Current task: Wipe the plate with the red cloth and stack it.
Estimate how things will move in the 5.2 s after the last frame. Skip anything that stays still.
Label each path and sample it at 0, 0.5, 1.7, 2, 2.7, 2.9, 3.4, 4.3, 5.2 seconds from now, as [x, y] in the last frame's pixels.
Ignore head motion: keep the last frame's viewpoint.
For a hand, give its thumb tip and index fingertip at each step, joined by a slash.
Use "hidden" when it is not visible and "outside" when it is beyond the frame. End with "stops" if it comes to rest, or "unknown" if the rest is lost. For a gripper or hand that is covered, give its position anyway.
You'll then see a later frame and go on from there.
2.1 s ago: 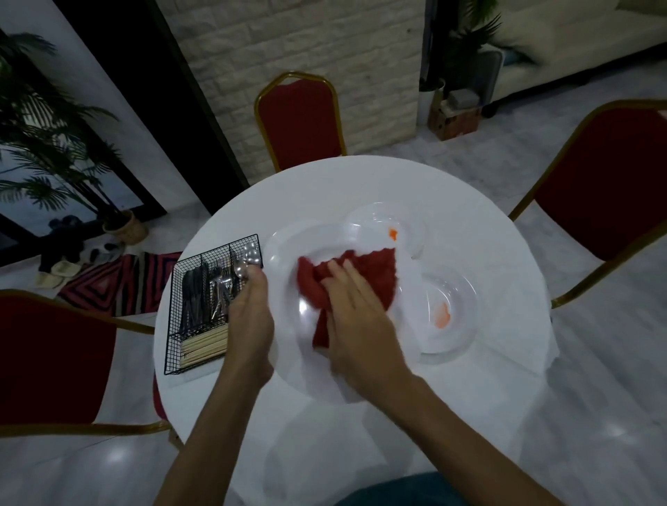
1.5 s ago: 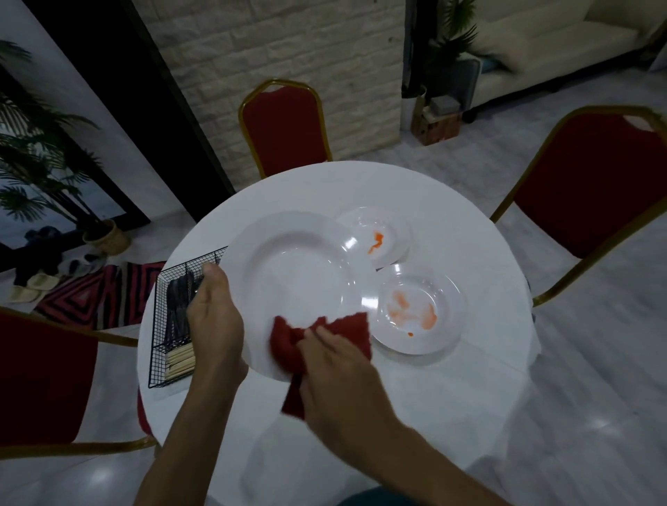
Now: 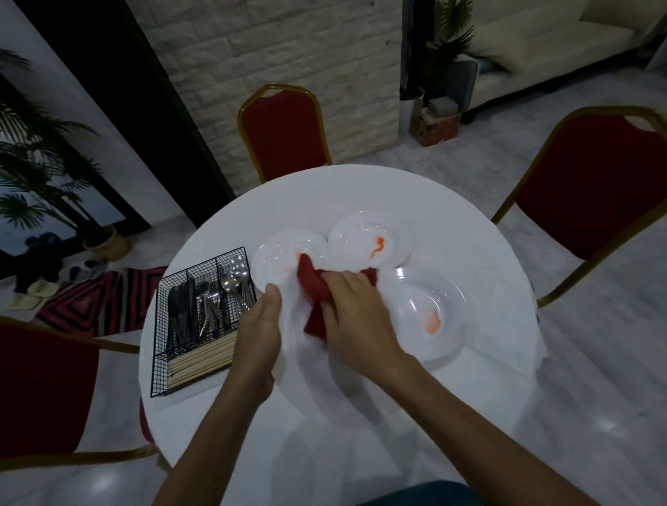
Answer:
red cloth: [323, 291] [341, 296] [377, 284] [330, 282] [364, 286] [326, 309] [333, 294] [329, 313] [348, 311]
white plate: [339, 349] [329, 334] [356, 328] [349, 361] [310, 299] [306, 304] [345, 352] [346, 323] [308, 315]
left hand: [273, 284]/[294, 286] [250, 287]/[269, 289] [276, 272]/[293, 272] [284, 278]/[302, 284] [259, 268]/[280, 283] [283, 261]/[309, 287] [314, 283]/[335, 303] [288, 298]/[312, 300] [245, 275]/[261, 276]
right hand: [332, 308]/[326, 293] [351, 335]/[336, 297] [377, 298]/[370, 268] [328, 275]/[335, 261] [361, 291]/[362, 295] [346, 331]/[339, 301] [335, 296]/[332, 260] [307, 339]/[292, 313] [351, 294]/[342, 265]

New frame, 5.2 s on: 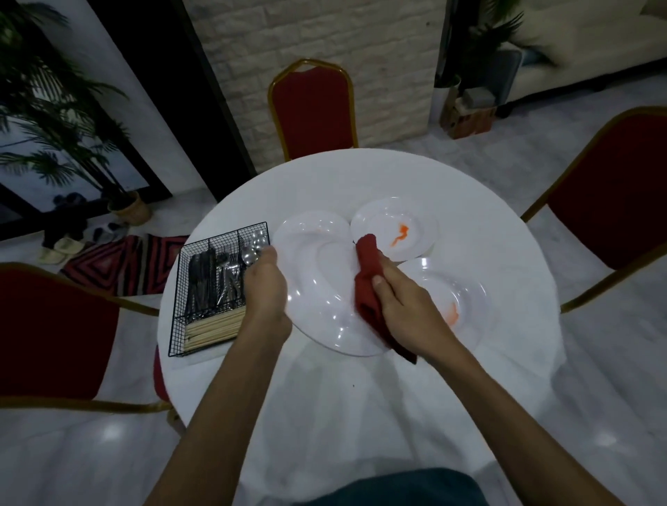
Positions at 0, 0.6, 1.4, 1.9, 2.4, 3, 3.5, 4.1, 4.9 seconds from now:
red cloth: [372, 292] [381, 303] [419, 306] [341, 323] [385, 305] [384, 279] [376, 359] [368, 347] [446, 362]
white plate: [331, 292] [324, 292] [355, 323] [331, 321] [363, 322] [354, 322] [335, 377] [323, 380] [317, 381]
left hand: [273, 246]/[287, 248] [259, 249]/[276, 250] [301, 260]/[325, 265] [333, 270]/[349, 297] [315, 283]/[337, 278] [295, 291]/[314, 287] [272, 346]/[286, 357] [275, 363]/[260, 356] [404, 313]/[399, 319]
right hand: [378, 276]/[370, 246] [386, 296]/[375, 269] [406, 263]/[394, 281] [343, 293]/[350, 309] [387, 296]/[391, 290] [397, 280]/[396, 272] [371, 334]/[381, 341] [372, 324]/[374, 331] [466, 334]/[457, 352]

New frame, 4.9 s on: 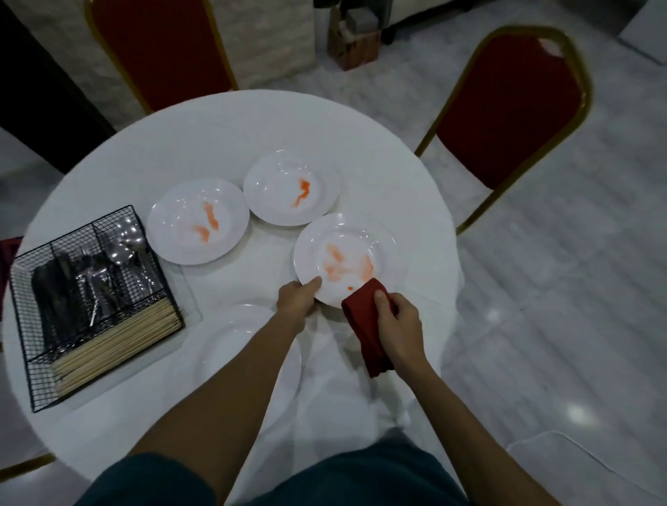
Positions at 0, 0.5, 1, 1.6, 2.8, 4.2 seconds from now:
red cloth: [367, 323] [374, 309] [294, 308] [305, 317] [248, 312] [313, 320]
white plate: [346, 261] [333, 294] [327, 320] [295, 287] [250, 264] [277, 311]
left hand: [320, 280]/[316, 288] [284, 291]/[287, 289] [237, 297]/[265, 296] [198, 256]/[220, 252] [135, 233]/[167, 239] [189, 269]/[223, 278]
right hand: [381, 291]/[376, 311] [388, 270]/[389, 281] [295, 281]/[303, 283] [308, 341]/[291, 332] [256, 349]/[233, 327] [338, 359]/[309, 349]

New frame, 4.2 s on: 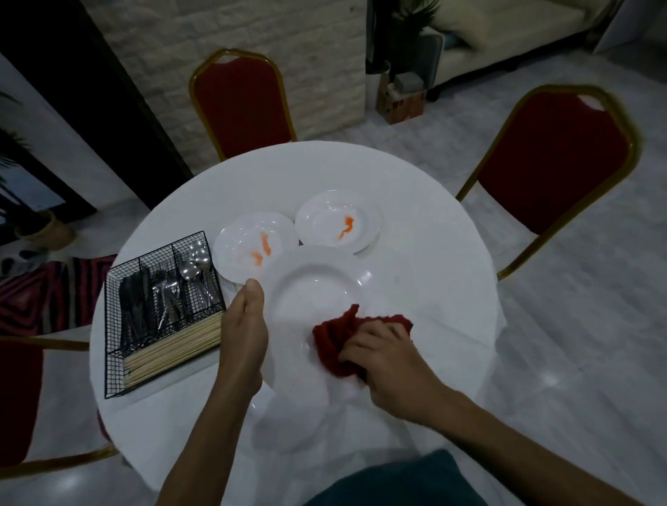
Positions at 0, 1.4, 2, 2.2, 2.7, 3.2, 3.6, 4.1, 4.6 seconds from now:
red cloth: [349, 337] [332, 319] [300, 323] [339, 313] [313, 294] [331, 275] [302, 261] [331, 295] [311, 313]
white plate: [318, 323] [355, 328] [330, 329] [298, 321] [347, 325] [295, 289] [329, 293] [299, 277] [292, 278]
left hand: [251, 278]/[277, 287] [277, 278]/[296, 270] [253, 275]/[278, 285] [217, 274]/[245, 276] [264, 259]/[292, 268] [209, 237]/[239, 249] [236, 254]/[267, 263] [206, 229]/[221, 229] [199, 225]/[233, 236]
right hand: [370, 377]/[343, 365] [318, 297]/[324, 282] [286, 311]/[294, 293] [326, 308]/[334, 300] [292, 312]/[289, 306] [323, 301]/[335, 277] [286, 306]/[292, 265] [315, 321]/[320, 293] [325, 368]/[302, 337]

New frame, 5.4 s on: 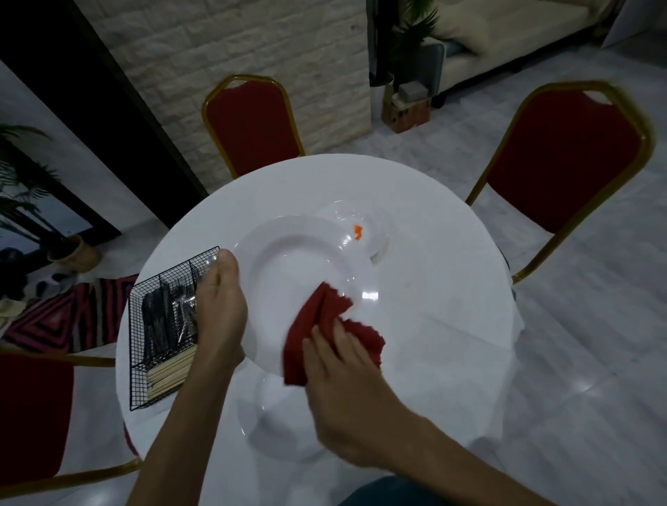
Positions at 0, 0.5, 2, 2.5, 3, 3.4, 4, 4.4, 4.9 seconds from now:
red cloth: [325, 332] [349, 317] [341, 277] [320, 356] [313, 364] [312, 295] [284, 365] [301, 248] [331, 291]
white plate: [302, 296] [307, 308] [355, 316] [332, 323] [297, 326] [301, 322] [320, 329] [321, 344] [308, 362]
left hand: [218, 249]/[233, 250] [233, 261]/[260, 270] [262, 276]/[284, 274] [245, 282]/[267, 283] [209, 287]/[235, 286] [208, 287]/[232, 278] [231, 283]/[264, 287] [223, 290]/[234, 272] [228, 283]/[263, 291]
right hand: [321, 394]/[319, 351] [344, 359]/[340, 311] [323, 324]/[317, 289] [289, 373]/[272, 335] [311, 405]/[306, 384] [311, 314]/[316, 286] [288, 348]/[294, 348] [313, 251]/[302, 240] [287, 291]/[307, 248]

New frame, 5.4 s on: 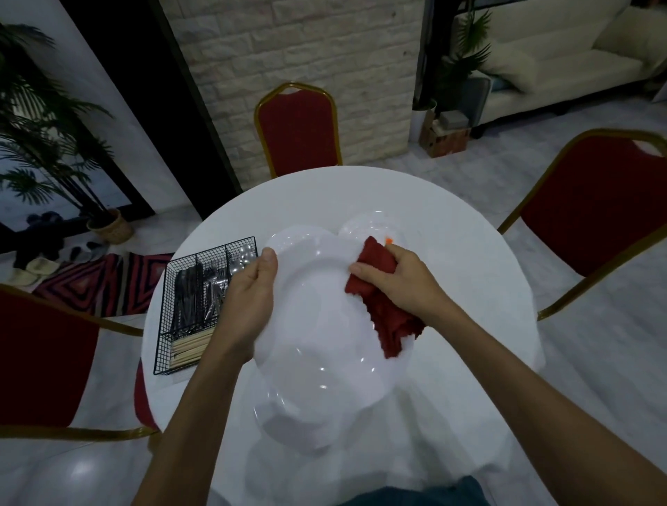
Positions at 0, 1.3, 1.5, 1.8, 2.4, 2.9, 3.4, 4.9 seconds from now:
red cloth: [384, 296] [401, 290] [402, 303] [408, 303] [401, 288] [396, 305] [388, 315] [358, 312]
white plate: [328, 327] [357, 279] [357, 287] [362, 342] [354, 265] [360, 357] [336, 293] [336, 311]
left hand: [268, 246]/[293, 254] [289, 220]/[311, 212] [289, 234]/[306, 227] [338, 253]/[356, 254] [277, 215]/[295, 200] [331, 263]/[353, 277] [266, 243]/[286, 254] [336, 246]/[344, 285]
right hand: [351, 265]/[369, 271] [399, 242]/[399, 262] [412, 250]/[401, 272] [374, 264]/[387, 272] [420, 236]/[404, 252] [357, 275]/[375, 281] [401, 265]/[385, 276] [362, 321]/[359, 306]

